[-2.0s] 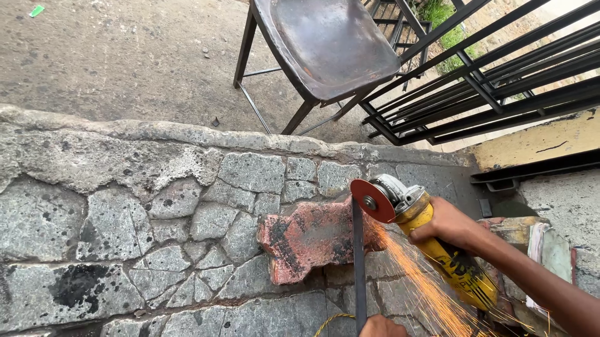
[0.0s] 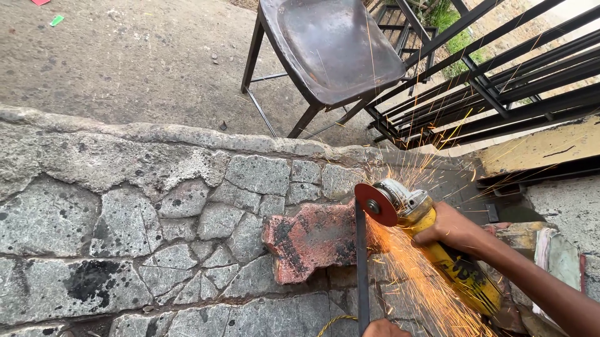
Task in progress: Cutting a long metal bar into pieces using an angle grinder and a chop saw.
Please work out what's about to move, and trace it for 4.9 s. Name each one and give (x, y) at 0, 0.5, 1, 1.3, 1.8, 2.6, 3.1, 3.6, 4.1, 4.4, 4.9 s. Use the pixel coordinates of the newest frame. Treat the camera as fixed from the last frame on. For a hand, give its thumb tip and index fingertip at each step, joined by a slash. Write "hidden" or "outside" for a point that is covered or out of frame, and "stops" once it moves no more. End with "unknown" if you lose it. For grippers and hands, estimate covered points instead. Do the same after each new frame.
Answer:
yellow angle grinder: (433, 242) (435, 242) (436, 243) (436, 241) (434, 239) (436, 240) (434, 241) (434, 244) (433, 242) (430, 237) (456, 244)
long flat metal bar: (362, 270) (362, 270) (363, 270) (362, 269) (362, 269) (361, 268) (363, 270) (361, 270) (362, 268) (367, 268) (376, 269)
left hand: outside (384, 324)/(389, 324) outside outside outside outside outside outside (401, 334)/outside unknown
right hand: (419, 243)/(424, 225) (417, 243)/(425, 222) (417, 244)/(426, 220) (416, 243)/(421, 225) (414, 240)/(418, 222) (414, 239)/(417, 222) (413, 239)/(416, 226) (413, 244)/(419, 227) (416, 244)/(418, 227) (412, 237)/(417, 223) (432, 243)/(437, 226)

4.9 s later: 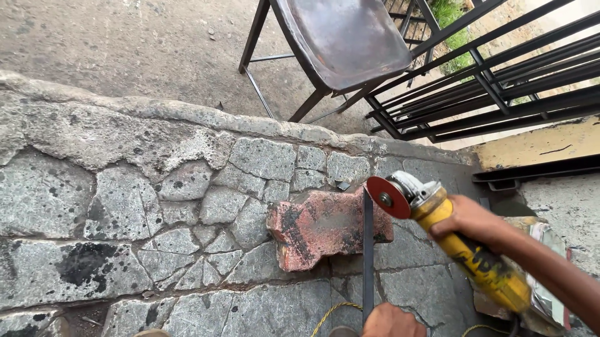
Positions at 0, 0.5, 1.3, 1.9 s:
yellow angle grinder: (452, 236) (445, 187) (453, 231) (446, 250)
long flat metal bar: (368, 262) (370, 267) (361, 265) (352, 257)
left hand: (411, 331)/outside (416, 335)/(405, 325) outside/(395, 335) (441, 292)/(437, 250)
right hand: (429, 234)/(433, 218) (440, 210)/(434, 181) (431, 233)/(433, 221) (435, 241)/(429, 238)

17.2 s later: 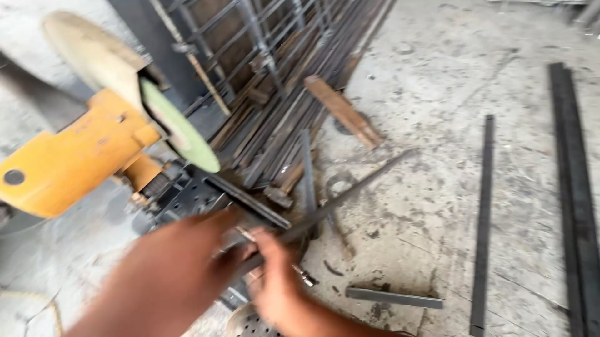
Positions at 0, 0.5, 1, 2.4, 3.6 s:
long flat metal bar: (281, 239) (186, 265) (183, 291) (195, 277) (178, 264)
chop saw vise screw handle: (304, 276) (304, 276) (304, 276) (326, 277) (343, 273)
left hand: (232, 257)/(233, 235) (166, 305)/(158, 298) (161, 320)/(154, 319) (153, 330)/(158, 320) (163, 285)/(160, 299)
right hand: (259, 238)/(259, 238) outside (310, 251)/(312, 252) (319, 273)/(313, 282) (342, 269)/(335, 280)

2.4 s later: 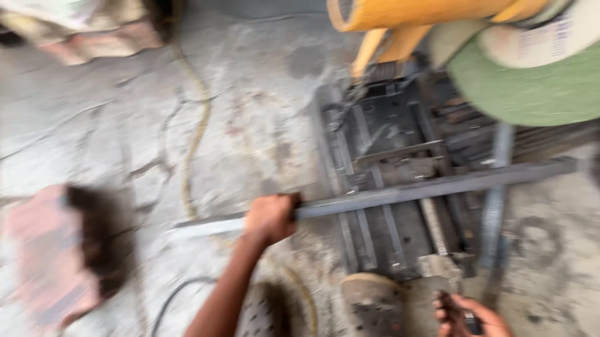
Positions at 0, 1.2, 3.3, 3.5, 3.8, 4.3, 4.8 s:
long flat metal bar: (361, 200) (355, 174) (357, 171) (356, 171) (355, 172) (362, 161) (363, 171)
chop saw vise screw handle: (464, 307) (462, 307) (447, 299) (441, 301) (448, 300) (454, 290) (457, 289)
left hand: (290, 215)/(296, 207) (333, 185)/(310, 190) (339, 160)/(313, 182) (340, 158)/(315, 182) (340, 160)/(315, 182) (341, 152)/(313, 174) (367, 207)/(360, 200)
right hand: (461, 298)/(442, 296) (468, 304)/(448, 304) (428, 308)/(435, 303) (415, 317)/(420, 315) (429, 305)/(418, 305) (446, 311)/(461, 309) (462, 308)/(452, 282)

